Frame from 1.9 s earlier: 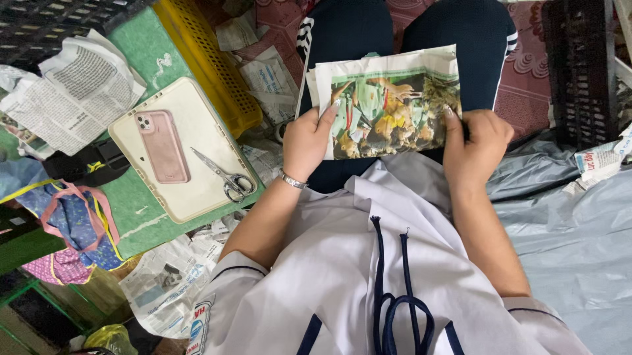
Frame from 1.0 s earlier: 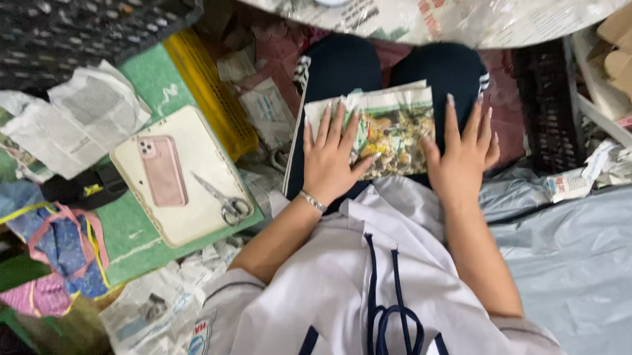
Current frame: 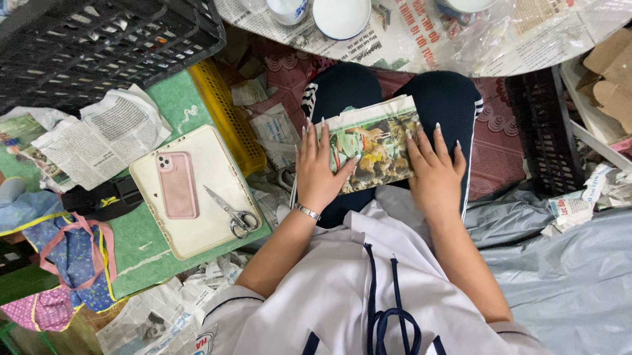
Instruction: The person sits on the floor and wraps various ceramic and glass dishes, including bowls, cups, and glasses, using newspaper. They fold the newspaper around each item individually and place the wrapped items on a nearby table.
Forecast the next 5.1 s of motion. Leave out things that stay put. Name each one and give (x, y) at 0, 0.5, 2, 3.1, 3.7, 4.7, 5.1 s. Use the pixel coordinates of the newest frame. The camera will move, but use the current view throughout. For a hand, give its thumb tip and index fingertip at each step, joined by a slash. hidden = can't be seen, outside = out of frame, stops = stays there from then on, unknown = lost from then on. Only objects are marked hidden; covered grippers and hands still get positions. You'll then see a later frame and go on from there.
folded newspaper with colour photo: (371, 146) (407, 165) (441, 170) (445, 156) (421, 157) (429, 159) (442, 178)
left hand: (356, 160)/(323, 123) (379, 191)/(390, 164) (399, 183)/(424, 183) (439, 184)/(449, 140) (411, 192)/(413, 142) (421, 197)/(431, 176) (412, 192)/(438, 189)
right hand: (415, 174)/(408, 139) (443, 194)/(458, 184) (458, 202)/(450, 187) (447, 171)/(466, 149) (433, 158)/(437, 130) (441, 189)/(431, 169) (448, 194)/(444, 191)

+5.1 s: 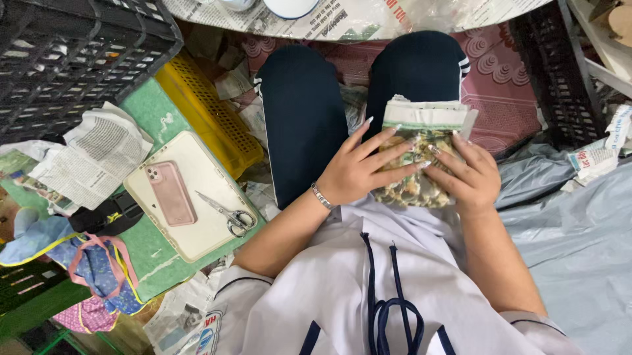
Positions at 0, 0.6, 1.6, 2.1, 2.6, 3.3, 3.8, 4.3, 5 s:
folded newspaper with colour photo: (423, 153) (419, 128) outside outside outside outside outside outside outside
left hand: (392, 172)/(418, 165) (399, 142)/(400, 133) outside outside outside outside outside outside outside
right hand: (432, 168)/(427, 165) (435, 141)/(448, 146) outside outside outside outside outside outside outside

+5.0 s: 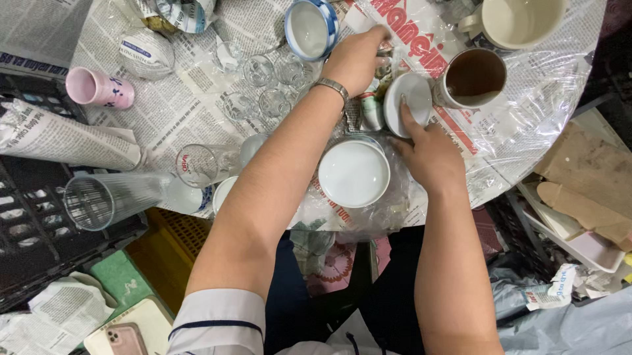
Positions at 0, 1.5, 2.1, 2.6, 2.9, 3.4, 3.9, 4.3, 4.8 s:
folded newspaper with colour photo: (380, 84) (361, 80) stops
stack of small white saucers: (408, 104) (401, 103) (396, 93) (393, 88) (398, 87) (404, 86) stops
left hand: (377, 56)/(386, 34) (239, 192)/(262, 172) (262, 184)/(282, 170) (263, 175)/(285, 163) (273, 160)/(301, 153) (330, 164)/(341, 117) (315, 190)/(314, 165) (275, 193)/(295, 181) (246, 177)/(254, 153)
right hand: (395, 144)/(402, 104) (405, 145)/(401, 105) (382, 126)/(377, 101) (390, 128)/(379, 104) (405, 126)/(393, 90) (353, 184)/(367, 117) (366, 187)/(370, 120) (370, 187)/(384, 126) (351, 181)/(364, 129)

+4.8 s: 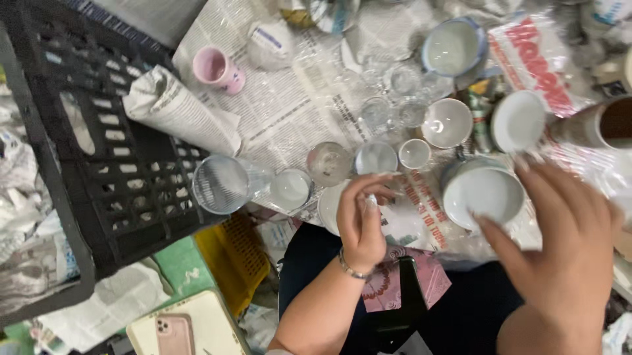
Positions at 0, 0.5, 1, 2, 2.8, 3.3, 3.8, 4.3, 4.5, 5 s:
newspaper sheet with blue print: (334, 13) (349, 2) (344, 9) (384, 13) (457, 207) (455, 209) (439, 200) (433, 198) stops
left hand: (375, 197)/(381, 173) (395, 210)/(398, 189) (380, 188)/(393, 176) (398, 166)/(410, 161) (415, 231)/(425, 152) (413, 234)/(423, 146) (408, 222)/(402, 140) (428, 228)/(404, 151) (427, 229)/(405, 151) (423, 223)/(402, 149)
right hand: (486, 219)/(527, 171) (382, 20)/(365, 13) (364, 23)/(368, 14) (401, 44)/(400, 22) (465, 241)/(498, 204) (440, 257)/(488, 168) (451, 246)/(478, 233) (434, 241)/(433, 220) (429, 245)/(431, 215) (423, 254)/(431, 200)

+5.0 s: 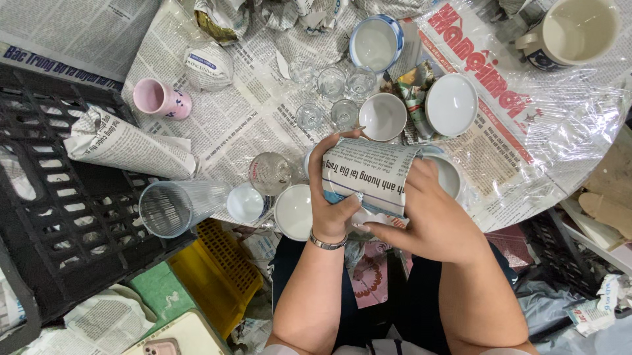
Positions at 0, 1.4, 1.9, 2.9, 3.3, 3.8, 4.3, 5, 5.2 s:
newspaper sheet with blue print: (369, 176) (414, 194) (440, 191) (415, 189) (433, 156) (392, 179) (382, 173) (473, 119) (457, 126)
clear drinking glass: hidden hidden hidden hidden hidden hidden hidden (402, 188) (384, 191)
left hand: (359, 200)/(336, 136) (328, 180)/(384, 142) (375, 219)/(381, 131) (319, 171)/(324, 158) (403, 233)/(393, 213) (399, 200)/(387, 170) (401, 199)/(378, 153) (376, 222)/(377, 158) (352, 220)/(368, 154)
right hand: (372, 231)/(367, 179) (472, 225)/(504, 216) (547, 209)/(548, 200) (410, 182)/(407, 165) (452, 185)/(441, 151) (446, 196)/(459, 137) (419, 197)/(440, 169) (552, 162)/(571, 149) (508, 147)/(544, 130)

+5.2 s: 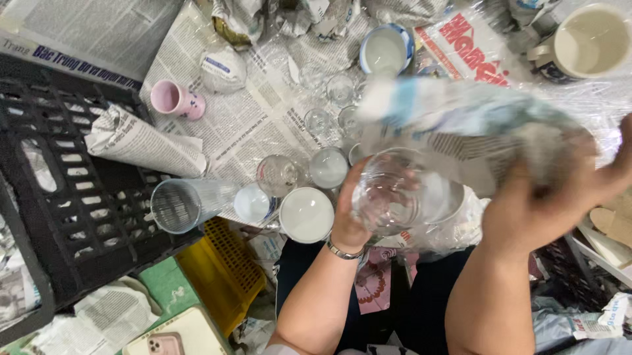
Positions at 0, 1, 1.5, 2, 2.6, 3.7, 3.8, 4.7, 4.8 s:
newspaper sheet with blue print: (479, 130) (392, 140) (392, 140) (392, 140) (392, 140) (406, 172) (406, 176) (397, 105) (412, 112)
clear drinking glass: (397, 192) (403, 205) (522, 189) (565, 81) (540, 83) (548, 81) stops
left hand: (363, 219)/(382, 154) (337, 196)/(372, 135) (363, 194)/(375, 134) (357, 197)/(370, 137) (365, 197)/(369, 136) (363, 170)/(363, 150) (368, 168)/(367, 149) (419, 203)/(432, 161) (443, 207)/(451, 166)
right hand: (529, 155)/(568, 140) (426, 240)/(440, 206) (548, 207)/(556, 169) (536, 106)/(567, 117) (502, 102)/(546, 84) (445, 148)/(438, 129) (440, 153)/(429, 143) (429, 151)/(421, 124) (439, 143)/(427, 118)

